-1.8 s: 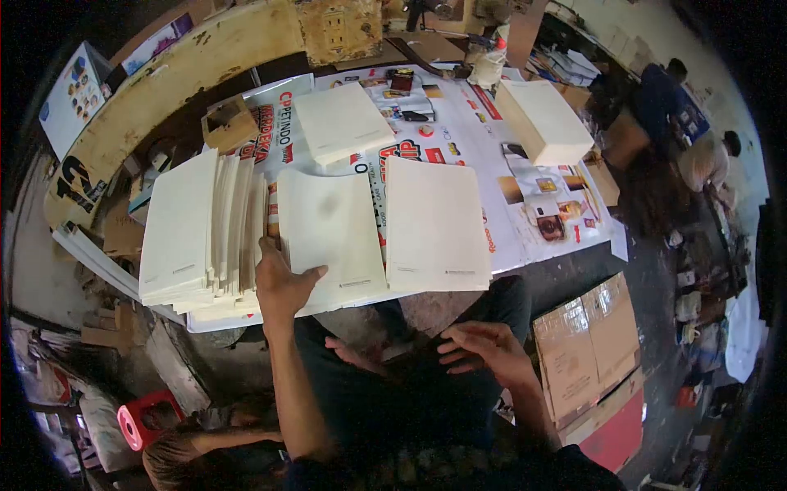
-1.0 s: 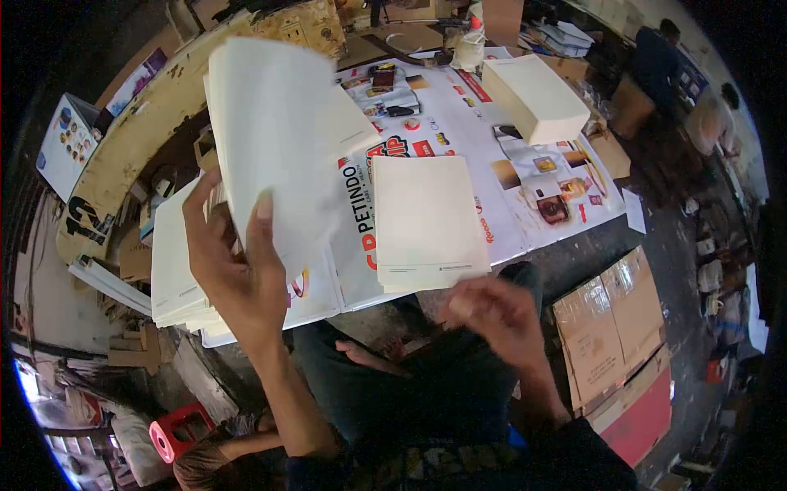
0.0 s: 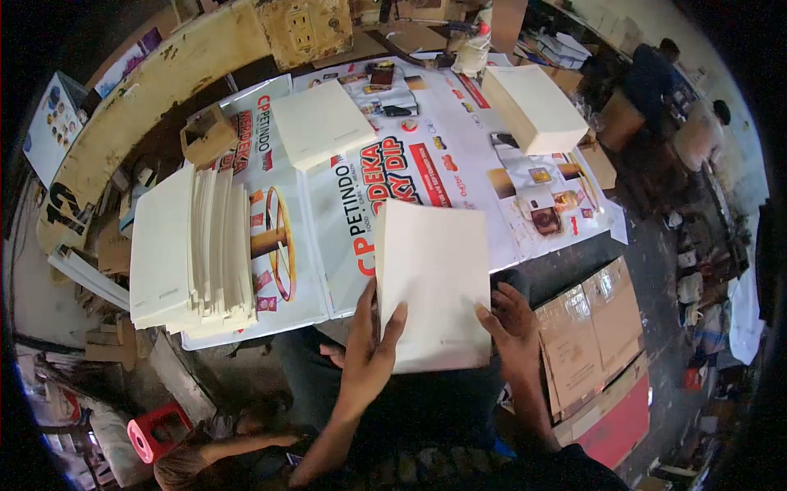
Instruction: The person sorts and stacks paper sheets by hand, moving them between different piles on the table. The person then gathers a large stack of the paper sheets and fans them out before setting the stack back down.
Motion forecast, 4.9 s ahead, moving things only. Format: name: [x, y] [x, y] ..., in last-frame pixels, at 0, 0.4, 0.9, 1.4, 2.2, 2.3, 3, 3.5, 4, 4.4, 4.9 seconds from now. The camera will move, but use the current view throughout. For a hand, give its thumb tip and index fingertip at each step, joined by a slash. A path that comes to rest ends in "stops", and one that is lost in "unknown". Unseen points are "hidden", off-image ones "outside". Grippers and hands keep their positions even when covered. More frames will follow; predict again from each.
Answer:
thin stack of cream paper sheets: [433, 286] [466, 308] [581, 203] [583, 210] stops
thick stack of cream paper sheets: [167, 249] [167, 249] [167, 249] [181, 240] [293, 183] [372, 197] [351, 226] [331, 211] [357, 226] [359, 237] [342, 297]
left hand: [406, 306]/[379, 278] [428, 304]/[409, 280] [131, 244]/[115, 235] [170, 249]/[149, 231] [249, 246]/[206, 173] [314, 253]/[281, 175] [320, 270]/[278, 239] [340, 263]/[287, 230] [336, 263]/[296, 235] [334, 254]/[291, 233] [303, 364]/[268, 317]
right hand: [483, 306]/[497, 285] [486, 319]/[482, 305] [600, 208]/[598, 201] [477, 236]/[478, 213] [390, 210]/[445, 133] [413, 227]/[448, 138] [428, 246]/[449, 145] [365, 215]/[386, 131] [261, 201]/[247, 150] [335, 316]/[320, 201] [394, 361]/[414, 274]

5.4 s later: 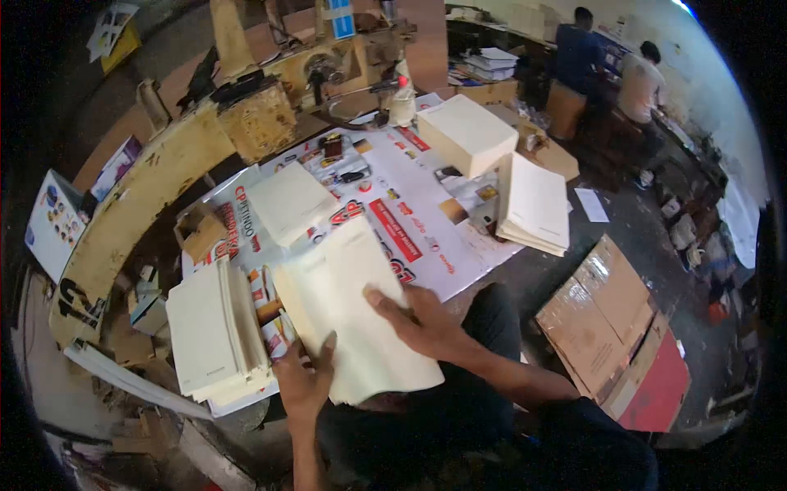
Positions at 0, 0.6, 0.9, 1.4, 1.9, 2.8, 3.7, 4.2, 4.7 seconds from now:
thick stack of cream paper sheets: [354, 313] [321, 267] [322, 265] [326, 256] [304, 260] [314, 261] [337, 268] [337, 281] [330, 264]
left hand: [331, 336]/[317, 337] [338, 317]/[274, 288] [339, 296]/[277, 291] [350, 326]/[293, 299] [339, 307]/[280, 291] [339, 300]/[279, 296] [354, 307]/[281, 303] [359, 303]/[293, 298] [354, 309]/[289, 306]
right hand: [367, 299]/[374, 286] [381, 261]/[383, 232] [379, 199]/[373, 185] [242, 317]/[198, 315] [257, 224]/[230, 177] [223, 211]/[232, 173] [270, 218]/[229, 197] [309, 243]/[272, 206] [376, 139]/[349, 127]

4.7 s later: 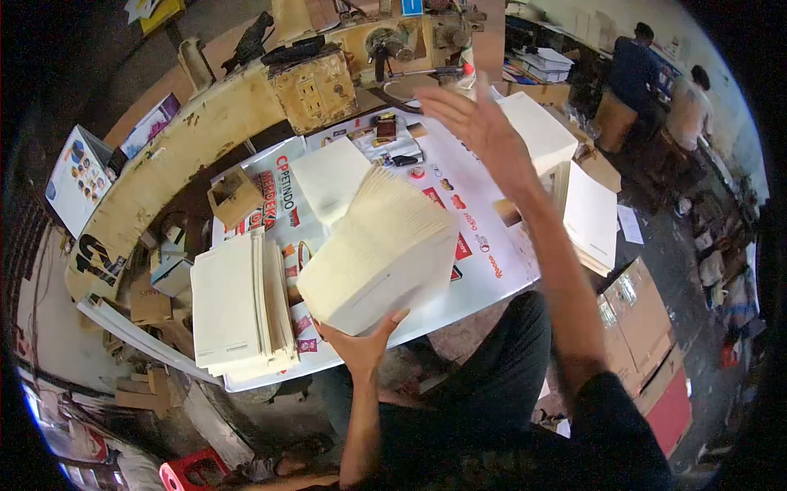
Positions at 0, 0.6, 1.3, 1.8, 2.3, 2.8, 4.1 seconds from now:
thick stack of cream paper sheets: [379, 252] [376, 252] [348, 264] [373, 258] [400, 287] [382, 269] [383, 266]
left hand: [398, 304]/[328, 291] [384, 293]/[329, 281] [306, 320]/[290, 309] [384, 312]/[338, 289] [395, 317]/[346, 289] [363, 307]/[335, 296] [389, 313]/[334, 295]
right hand: [452, 126]/[420, 108] [438, 253]/[420, 222] [435, 250]/[403, 243] [443, 219]/[419, 208] [444, 264]/[445, 229] [450, 267]/[441, 248] [429, 253]/[445, 216]

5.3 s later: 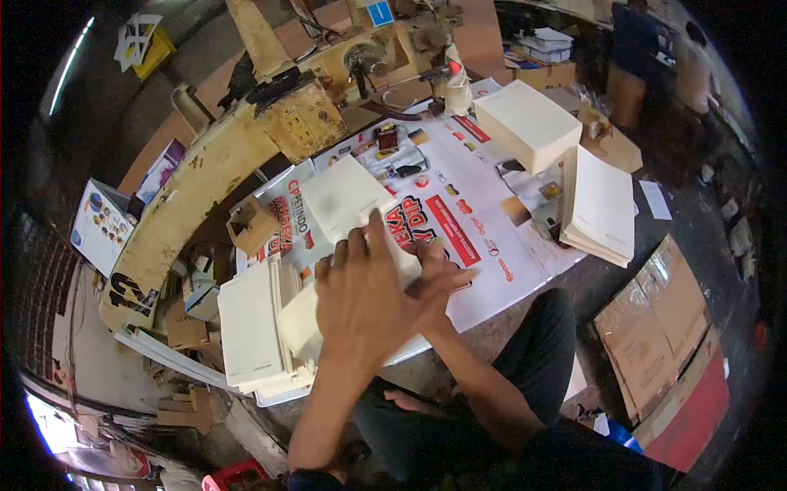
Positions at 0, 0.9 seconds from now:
thick stack of cream paper sheets: [344, 295] [348, 325]
left hand: [423, 283]/[364, 218] [278, 288]/[260, 293]
right hand: [419, 242]/[403, 249] [413, 322]/[418, 245]

